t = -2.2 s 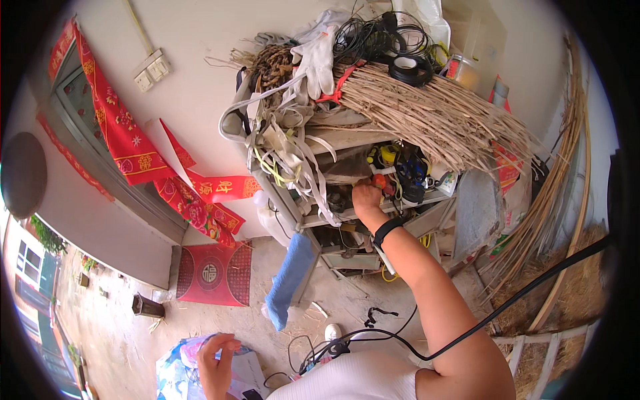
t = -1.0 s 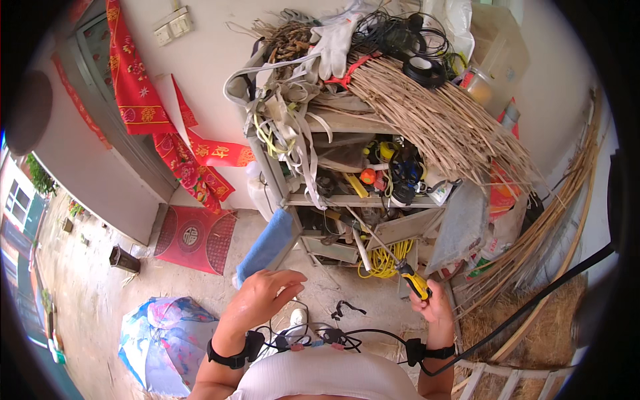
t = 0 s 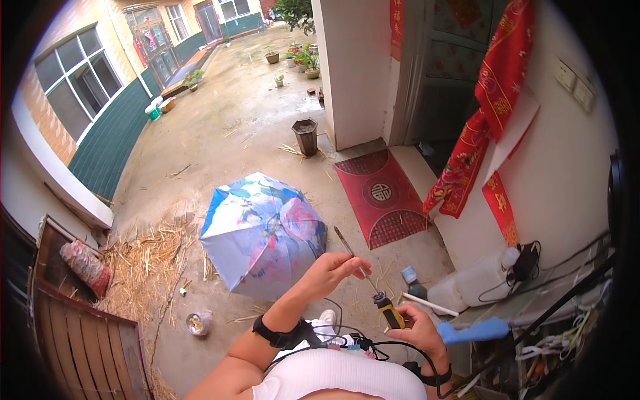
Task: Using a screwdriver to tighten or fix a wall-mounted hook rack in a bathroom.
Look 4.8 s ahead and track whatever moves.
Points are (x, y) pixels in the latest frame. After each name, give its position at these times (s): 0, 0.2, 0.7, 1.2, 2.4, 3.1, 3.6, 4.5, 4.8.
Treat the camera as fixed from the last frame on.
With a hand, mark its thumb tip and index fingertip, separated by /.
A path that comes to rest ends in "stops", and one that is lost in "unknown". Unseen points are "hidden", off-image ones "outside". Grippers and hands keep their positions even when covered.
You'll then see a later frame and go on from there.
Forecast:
yellow and black screwdriver: (372, 283) (362, 252) (366, 155) (396, 97) (493, 89) (549, 121) (576, 152) (604, 216) (606, 231)
left hand: (360, 261)/(368, 268) (343, 226)/(354, 237) (351, 134)/(355, 146) (386, 84)/(381, 88) (493, 81)/(493, 84) (551, 117)/(550, 119) (577, 148)/(576, 150) (609, 215)/(607, 217) unknown
right hand: (389, 334)/(392, 316) (380, 302)/(388, 284) (390, 182)/(383, 180) (414, 111)/(408, 116) (498, 101)/(495, 103) (545, 120)/(546, 128) (576, 155)/(575, 161) (598, 207)/(597, 216) (601, 219)/(599, 229)

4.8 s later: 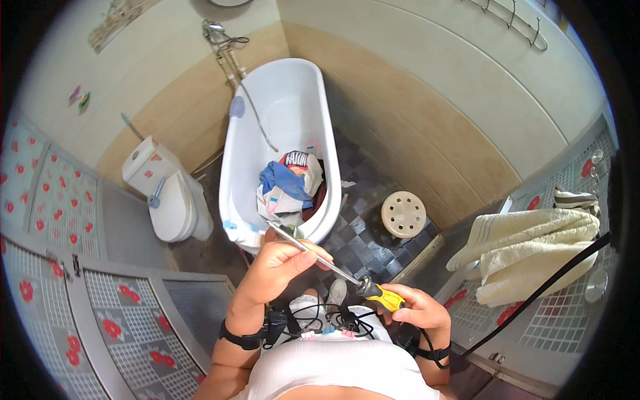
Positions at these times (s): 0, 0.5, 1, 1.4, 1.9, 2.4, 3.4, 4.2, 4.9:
yellow and black screwdriver: (342, 274) (366, 178) (408, 119) (457, 94) (453, 49) (416, 0) outside outside outside
left hand: (314, 254)/(326, 263) (328, 153)/(347, 163) (380, 96)/(394, 104) (450, 78)/(456, 87) (438, 26)/(445, 33) outside outside unknown
right hand: (393, 316)/(378, 289) (434, 237)/(419, 199) (469, 156)/(447, 138) (497, 161)/(485, 129) (466, 76)/(480, 75) (405, 6)/(431, 16) outside/(403, 2) outside outside

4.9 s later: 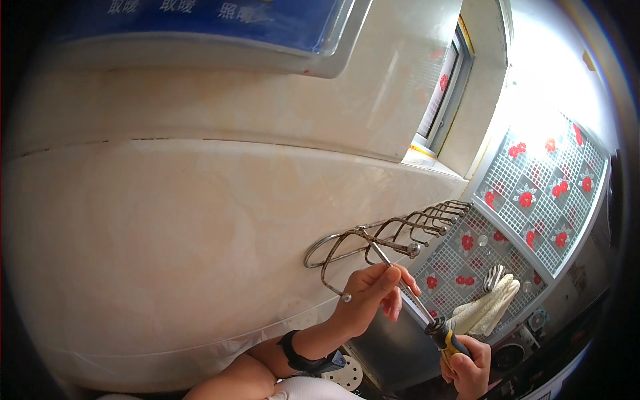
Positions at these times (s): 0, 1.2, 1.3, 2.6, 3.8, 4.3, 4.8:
left hand: (392, 268)/(407, 286) (390, 267)/(408, 276) (390, 267)/(408, 275) (391, 264)/(401, 278) (384, 262)/(395, 272) (376, 255)/(393, 252) (381, 258)/(392, 256)
right hand: (455, 354)/(444, 341) (471, 357)/(451, 343) (482, 353)/(446, 349) (456, 359)/(442, 354) (445, 366)/(446, 337) (458, 350)/(437, 327) (457, 356)/(447, 328)

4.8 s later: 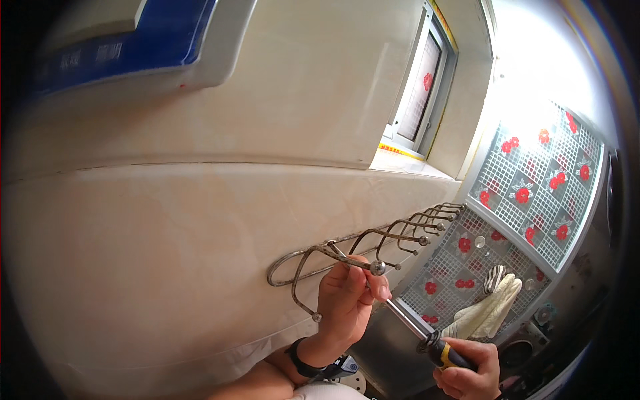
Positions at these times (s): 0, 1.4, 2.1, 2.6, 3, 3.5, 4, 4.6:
yellow and black screwdriver: (408, 323) (402, 319) (393, 320) (398, 310) (396, 321) (343, 324) (331, 318) (345, 317)
left hand: (354, 271)/(367, 268) (345, 269)/(356, 256) (337, 269)/(347, 253) (343, 269)/(356, 253) (384, 337)/(385, 318) (302, 313)/(291, 300) (302, 307)/(294, 302) (308, 318)/(297, 303)
right hand: (445, 371)/(435, 341) (448, 364)/(445, 326) (426, 364)/(431, 325) (430, 346)/(439, 322) (395, 364)/(399, 353) (358, 364)/(358, 349) (352, 358)/(352, 341) (360, 362)/(359, 341)

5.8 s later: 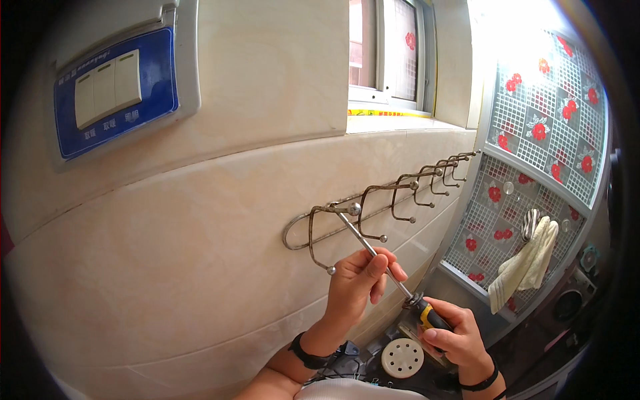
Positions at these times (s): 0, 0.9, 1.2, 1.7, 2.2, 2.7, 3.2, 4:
yellow and black screwdriver: (397, 282) (417, 277) (422, 276) (421, 270) (417, 270) (414, 275) (399, 269) (401, 271)
left hand: (380, 256)/(393, 258) (386, 253)/(408, 254) (382, 249)/(406, 249) (375, 242)/(399, 246) (364, 235)/(389, 236) (356, 234)/(379, 234) (346, 240)/(370, 233) (353, 235)/(377, 232)
right hand: (427, 334)/(417, 305) (474, 317)/(452, 298) (457, 330)/(459, 299) (473, 310)/(452, 312) (460, 313)/(462, 282) (451, 331)/(441, 312) (434, 314)/(442, 275) (438, 326)/(427, 301)

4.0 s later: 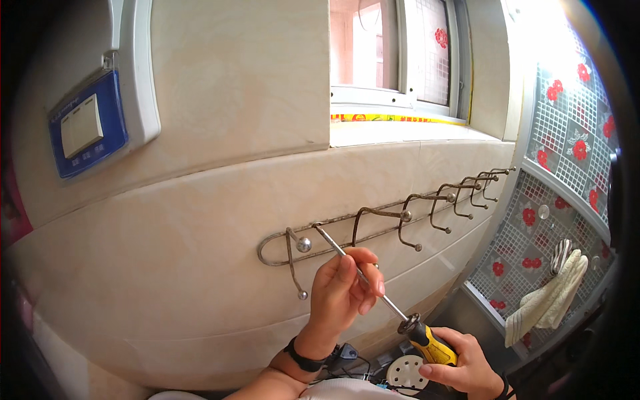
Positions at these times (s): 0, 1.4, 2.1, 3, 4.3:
yellow and black screwdriver: (392, 305) (402, 312) (401, 304) outside hidden
left hand: (342, 258)/(372, 257) (353, 257)/(370, 263) (339, 254)/(370, 247) (405, 307)/(397, 318) (510, 308)/(512, 308)
right hand: (419, 371)/(420, 338) (443, 370)/(438, 359) (443, 354)/(458, 329) outside unknown

